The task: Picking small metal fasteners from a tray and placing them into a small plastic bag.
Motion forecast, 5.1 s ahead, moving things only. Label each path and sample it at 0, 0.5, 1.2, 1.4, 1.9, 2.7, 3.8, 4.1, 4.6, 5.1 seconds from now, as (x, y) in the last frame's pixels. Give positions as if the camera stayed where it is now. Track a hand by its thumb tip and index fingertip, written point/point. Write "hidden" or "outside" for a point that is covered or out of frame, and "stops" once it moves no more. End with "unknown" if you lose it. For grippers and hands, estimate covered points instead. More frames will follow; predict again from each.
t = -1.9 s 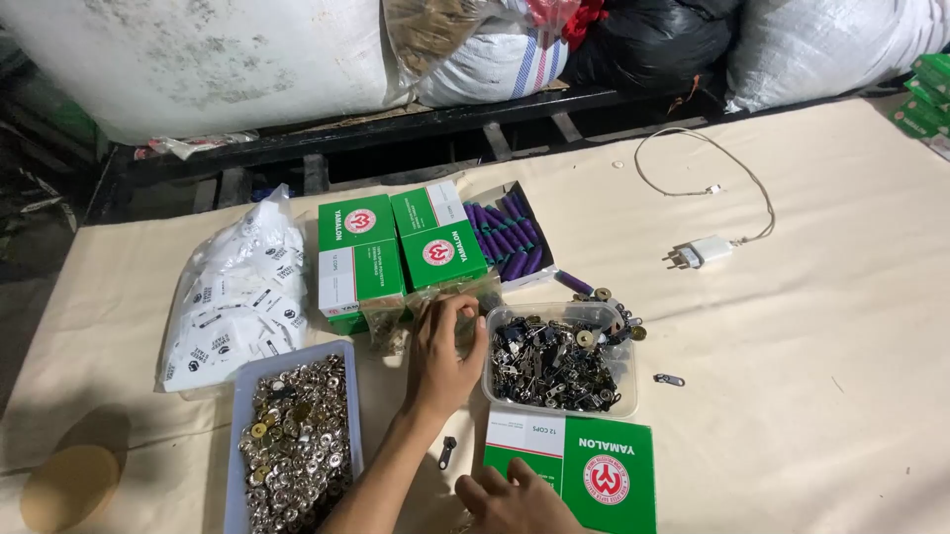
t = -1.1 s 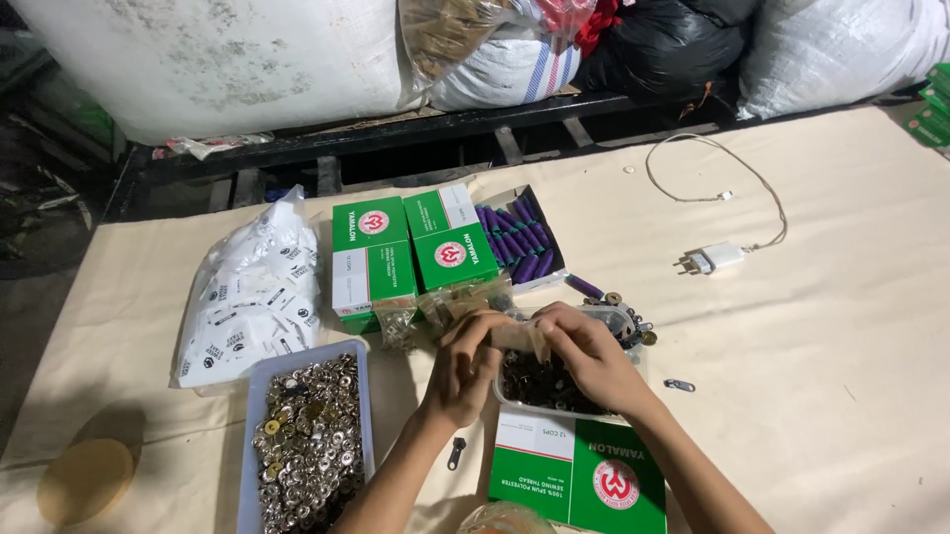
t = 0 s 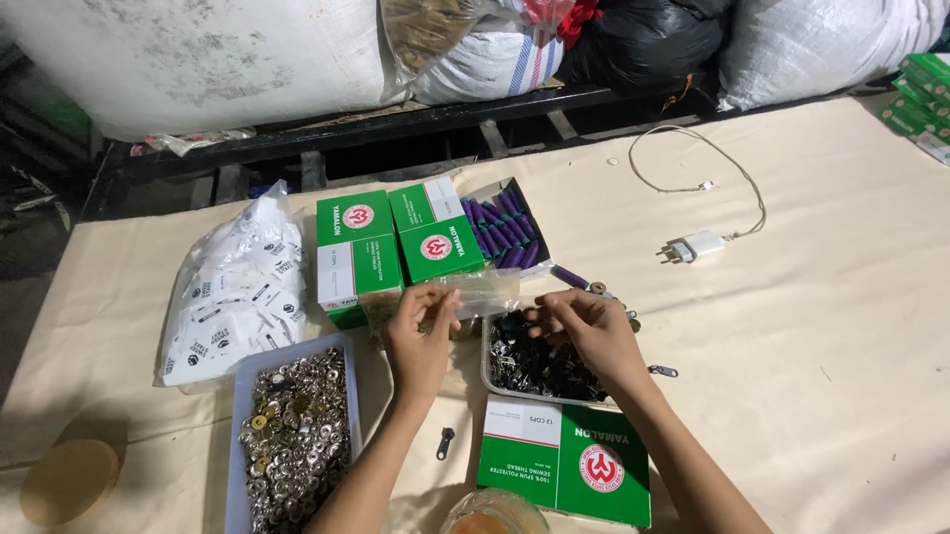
small clear plastic bag: (487, 295) (501, 296) (512, 302) (511, 306) (509, 309) (499, 345) (495, 336) (497, 334) (502, 334) (516, 317)
left hand: (452, 296)/(445, 297) (464, 296)/(460, 299) (479, 306)/(477, 310) (480, 307)/(479, 311) (475, 305)/(473, 311) (498, 318)/(509, 317) (509, 317)/(514, 322) (514, 326)/(515, 320) (522, 344)/(525, 298) (484, 305)/(488, 315)
right hand: (543, 299)/(533, 301) (533, 308)/(525, 318) (542, 305)/(545, 297) (547, 303)/(541, 297) (543, 306)/(539, 302) (514, 345)/(520, 326) (524, 330)/(523, 326) (522, 324)/(525, 319) (541, 327)/(540, 320) (544, 300)/(540, 299)

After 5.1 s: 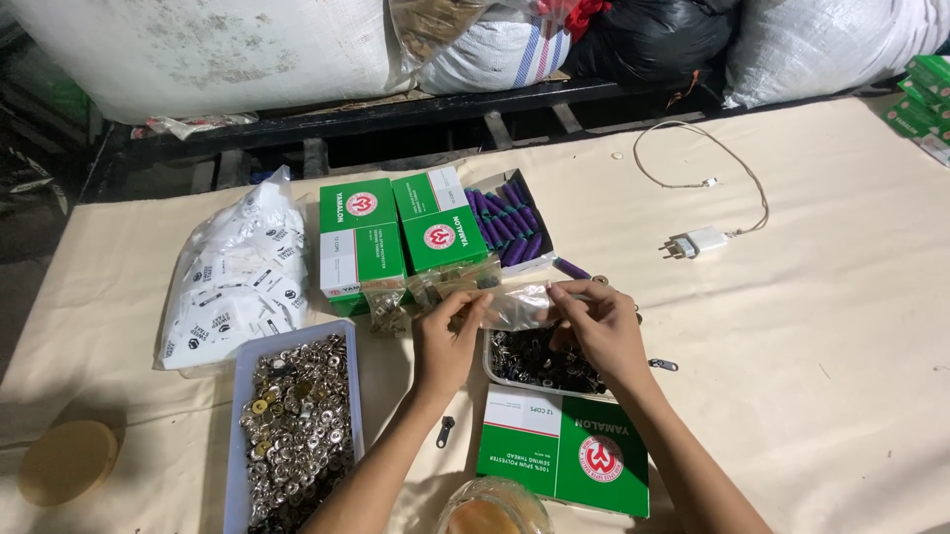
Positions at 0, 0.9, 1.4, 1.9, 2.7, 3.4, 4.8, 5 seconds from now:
small clear plastic bag: (520, 307) (507, 298) (503, 316) (464, 289) (479, 304) (481, 307) (502, 329) (501, 328)
left hand: (488, 294)/(491, 305) (452, 298)/(473, 285) (524, 327)/(518, 289) (471, 294)/(459, 278) (500, 306)/(494, 268) (510, 314)/(490, 272) (523, 339)/(514, 288) (525, 337)/(508, 283)
right hand: (548, 291)/(543, 290) (545, 300)/(538, 308) (522, 316)/(522, 317) (527, 331)/(529, 308) (516, 350)/(508, 319) (523, 343)/(513, 324) (543, 309)/(540, 297) (538, 313)/(538, 299)

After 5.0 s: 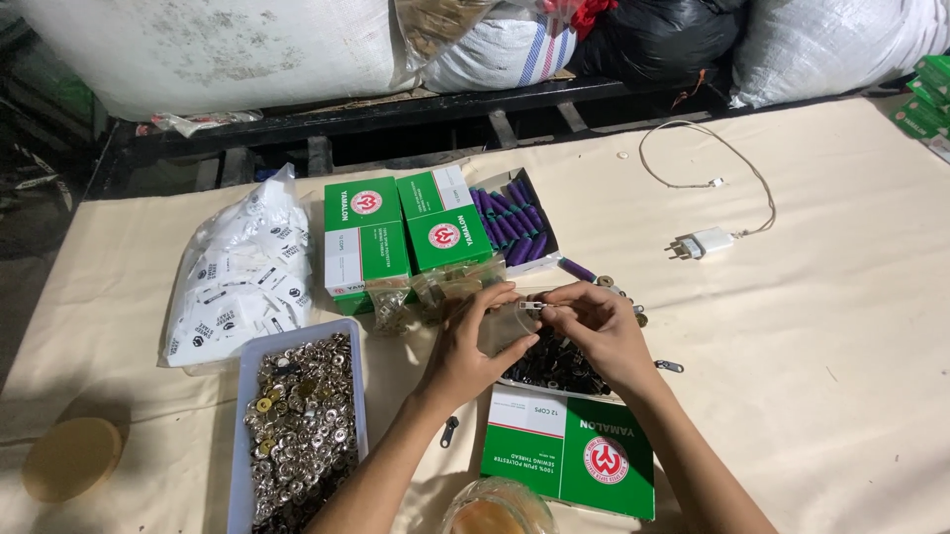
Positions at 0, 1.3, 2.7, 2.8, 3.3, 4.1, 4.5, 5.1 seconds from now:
small clear plastic bag: (506, 328) (483, 307) (500, 320) (503, 319) (497, 315) (498, 320) (462, 294) (445, 292)
left hand: (530, 337)/(514, 283) (511, 309)/(486, 282) (526, 330)/(503, 282) (528, 334)/(506, 286) (523, 327)/(494, 278) (525, 330)/(497, 281) (482, 292)/(440, 262) (420, 269)/(422, 266)
right hand: (543, 313)/(543, 299) (542, 318)/(539, 305) (550, 304)/(550, 290) (542, 311)/(542, 295) (552, 305)/(552, 291) (546, 317)/(543, 296) (552, 299)/(549, 296) (520, 352)/(506, 327)

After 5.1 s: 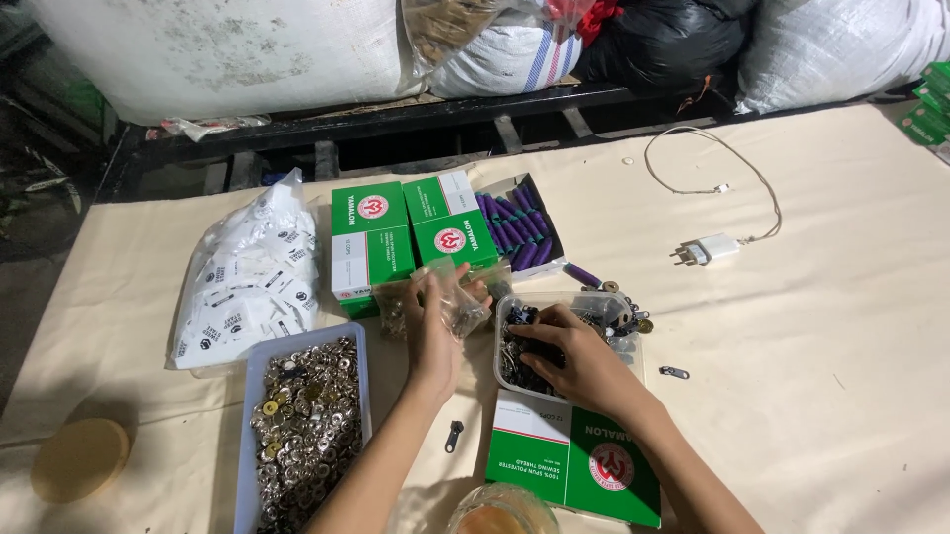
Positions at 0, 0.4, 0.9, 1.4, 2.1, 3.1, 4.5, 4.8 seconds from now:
small clear plastic bag: (451, 297) (449, 291) (442, 289) (444, 289) (451, 295) (506, 327) (462, 294) (466, 295)
left hand: (426, 274)/(428, 270) (462, 283)/(451, 267) (490, 298)/(443, 268) (473, 293)/(447, 266) (427, 284)/(456, 266) (528, 338)/(520, 305) (456, 291)/(467, 276) (470, 298)/(479, 284)
right hand: (526, 357)/(512, 332) (523, 360)/(517, 348) (526, 361)/(521, 347) (533, 348)/(528, 333) (529, 356)/(526, 342) (545, 315)/(541, 303) (529, 369)/(525, 352) (531, 384)/(527, 356)

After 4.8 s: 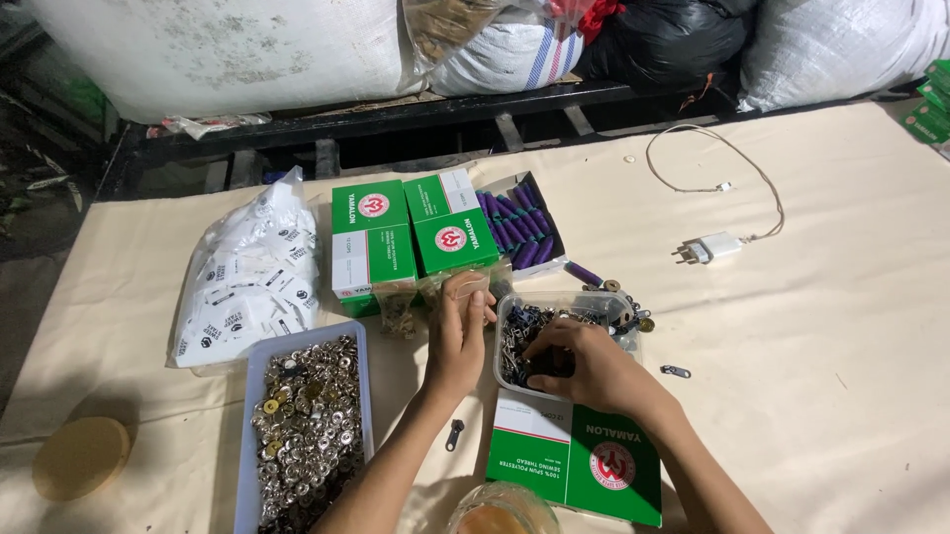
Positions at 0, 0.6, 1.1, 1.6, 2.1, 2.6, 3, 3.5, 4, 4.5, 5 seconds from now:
small clear plastic bag: (466, 294) (469, 296) (471, 295) (476, 298) (487, 298) (505, 313) (513, 325) (514, 325) (518, 324) (518, 323) (502, 316)
small metal fastener: hidden hidden hidden hidden (527, 335) (555, 309) (547, 313) (550, 314) (549, 318) (552, 313) hidden
left hand: (471, 296)/(479, 282) (481, 299)/(481, 280) (481, 300)/(482, 278) (486, 295)/(485, 263) (491, 303)/(490, 256) (524, 320)/(516, 276) (535, 341)/(529, 297) (536, 340)/(526, 294) (536, 342)/(526, 296) (537, 342)/(527, 296) (527, 322)/(502, 280)
right hand: (531, 382)/(528, 355) (538, 355)/(532, 347) (529, 374)/(522, 357) (529, 379)/(520, 363) (532, 335)/(534, 329) (563, 308)/(548, 303) (556, 311)/(544, 301) (556, 311)/(542, 300) (554, 312)/(541, 301) (554, 320)/(546, 304) (570, 312)/(557, 292)

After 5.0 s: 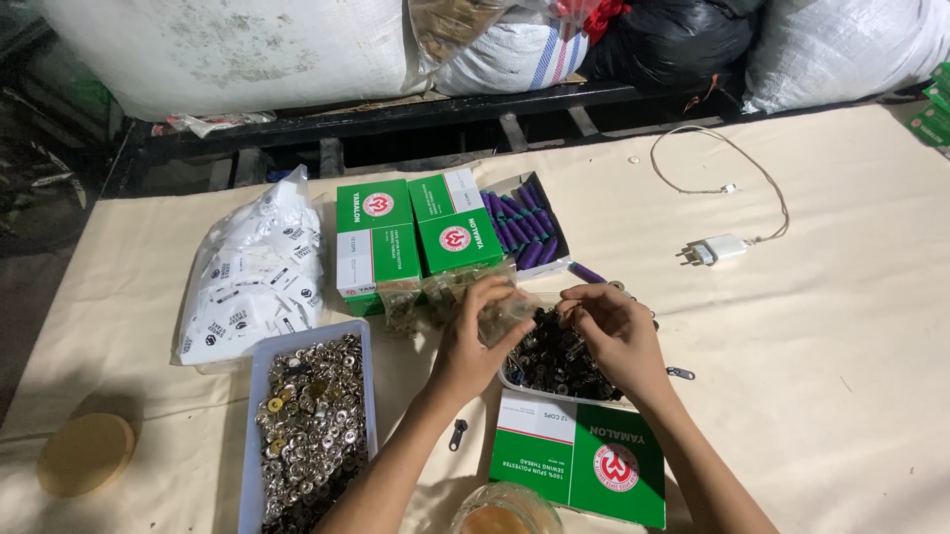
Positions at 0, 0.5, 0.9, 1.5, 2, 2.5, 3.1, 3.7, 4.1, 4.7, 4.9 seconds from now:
small clear plastic bag: (506, 316) (516, 326) (507, 305) (461, 299) (465, 297) (482, 297) (480, 297) (492, 301) (491, 301) (499, 301) (509, 314)
left hand: (532, 323)/(507, 280) (536, 340)/(518, 292) (526, 309)/(496, 268) (495, 289)/(449, 264) (463, 290)/(489, 313) (513, 310)/(512, 312) (480, 311)/(483, 272) (491, 319)/(491, 274) (495, 319)/(490, 273) (506, 313)/(507, 269) (535, 327)/(511, 271)
right hand: (575, 313)/(562, 293) (560, 320)/(546, 311) (569, 298)/(556, 292) (529, 364)/(544, 322) (546, 348)/(539, 337) (545, 372)/(545, 324) (554, 337)/(546, 318) (542, 365)/(531, 349) (551, 350)/(532, 332) (540, 349)/(532, 338) (559, 315)/(553, 305)

